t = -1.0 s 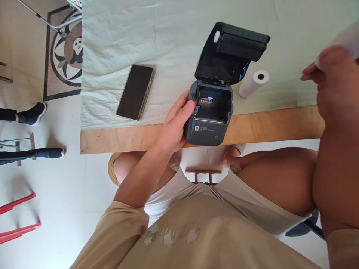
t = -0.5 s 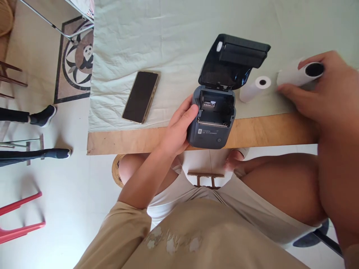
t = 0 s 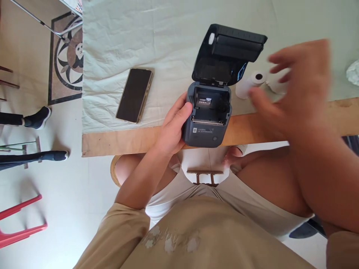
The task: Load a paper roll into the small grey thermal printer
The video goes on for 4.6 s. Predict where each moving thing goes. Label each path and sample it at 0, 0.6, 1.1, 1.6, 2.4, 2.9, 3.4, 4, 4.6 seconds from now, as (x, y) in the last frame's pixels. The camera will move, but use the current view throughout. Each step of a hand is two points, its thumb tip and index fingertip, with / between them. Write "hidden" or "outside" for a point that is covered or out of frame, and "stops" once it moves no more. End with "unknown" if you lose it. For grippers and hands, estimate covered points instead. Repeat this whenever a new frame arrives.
white paper roll with narrow core: (250, 84) (262, 82) (258, 86) (263, 90) (226, 95) (206, 111) (211, 119) (210, 125) (207, 138)
left hand: (190, 93)/(201, 95) (190, 96)/(199, 98) (188, 96)/(199, 97) (191, 96)/(200, 97) (192, 96)/(199, 97) (189, 108)/(196, 95) (199, 129)/(188, 83) (198, 139)/(185, 82) (194, 121)/(191, 85)

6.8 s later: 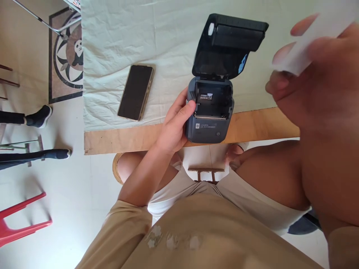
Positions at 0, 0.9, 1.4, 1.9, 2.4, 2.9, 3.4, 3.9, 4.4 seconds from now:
white paper roll with narrow core: (317, 36) (259, 74) stops
white paper roll with wide black core: (307, 68) (307, 68) (279, 74) (226, 84) (206, 103) (213, 110) (208, 123) (207, 136) (207, 134)
left hand: (193, 93)/(204, 90) (195, 96)/(204, 90) (198, 97)/(202, 90) (197, 91)/(202, 88) (194, 93)/(202, 90) (207, 119)/(195, 82) (205, 127)/(189, 80) (198, 113)/(201, 90) unknown

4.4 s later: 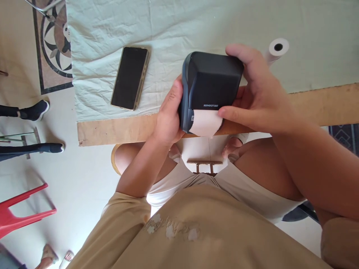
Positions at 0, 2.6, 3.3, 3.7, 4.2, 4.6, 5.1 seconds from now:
small grey thermal printer: (209, 93) (210, 94) (209, 95) (210, 94) (205, 94) (202, 90) (205, 89)
white paper roll with narrow core: (275, 52) (275, 52) (310, 29) (268, 48) (206, 77) (196, 91) (203, 98)
white paper roll with wide black core: (206, 123) (330, 22) stops
right hand: (210, 113)/(213, 53) (260, 71)/(272, 21) (291, 35)/(306, 16) unknown

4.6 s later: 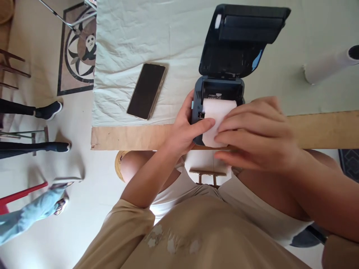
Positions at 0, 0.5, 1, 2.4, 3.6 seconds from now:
white paper roll with narrow core: (219, 114) (220, 119) (217, 138) (220, 128) (337, 61)
left hand: (216, 118)/(207, 96) (215, 121)/(207, 96) (206, 111)/(205, 91) (188, 89)/(217, 93) (202, 93)/(212, 96)
right hand: (214, 147)/(221, 146) (238, 101)/(238, 89) (224, 126)/(228, 78) (239, 115)/(252, 82) (286, 70)/(306, 60)

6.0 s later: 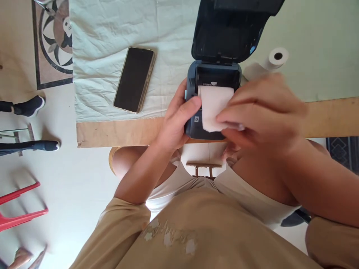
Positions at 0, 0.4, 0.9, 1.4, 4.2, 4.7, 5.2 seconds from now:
small grey thermal printer: (213, 99) (216, 99) (216, 98) (220, 101) (214, 99) (213, 99) (219, 100)
white paper roll with narrow core: (268, 65) (268, 65) (268, 65) (268, 65) (268, 65) (281, 59) hidden
white paper roll with wide black core: (216, 103) (217, 106) (214, 131) (217, 133) (341, 52) stops
left hand: (203, 81)/(204, 83) (219, 98)/(205, 83) (202, 117)/(202, 85) (212, 111)/(207, 83) (181, 73)/(203, 87) (192, 78)/(207, 86) (199, 79)/(208, 81)
right hand: (223, 115)/(218, 120) (261, 77)/outside (225, 109)/(222, 59) (225, 118)/(218, 73) (305, 66)/outside unknown

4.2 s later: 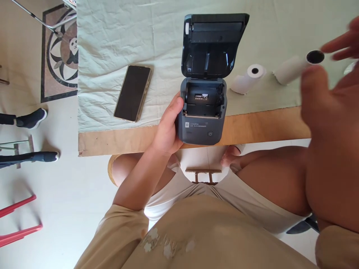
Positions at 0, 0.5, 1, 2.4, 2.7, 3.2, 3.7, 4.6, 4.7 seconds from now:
white paper roll with narrow core: (248, 79) (245, 80) (238, 83) (199, 116) (211, 119) (207, 136) stops
left hand: (172, 89)/(193, 99) (182, 92)/(196, 98) (187, 94)/(196, 94) (197, 117)/(194, 96) (201, 129)/(190, 85) (201, 128)/(192, 88) (192, 114)/(195, 93) (177, 112)/(195, 93) (169, 101)/(194, 96)

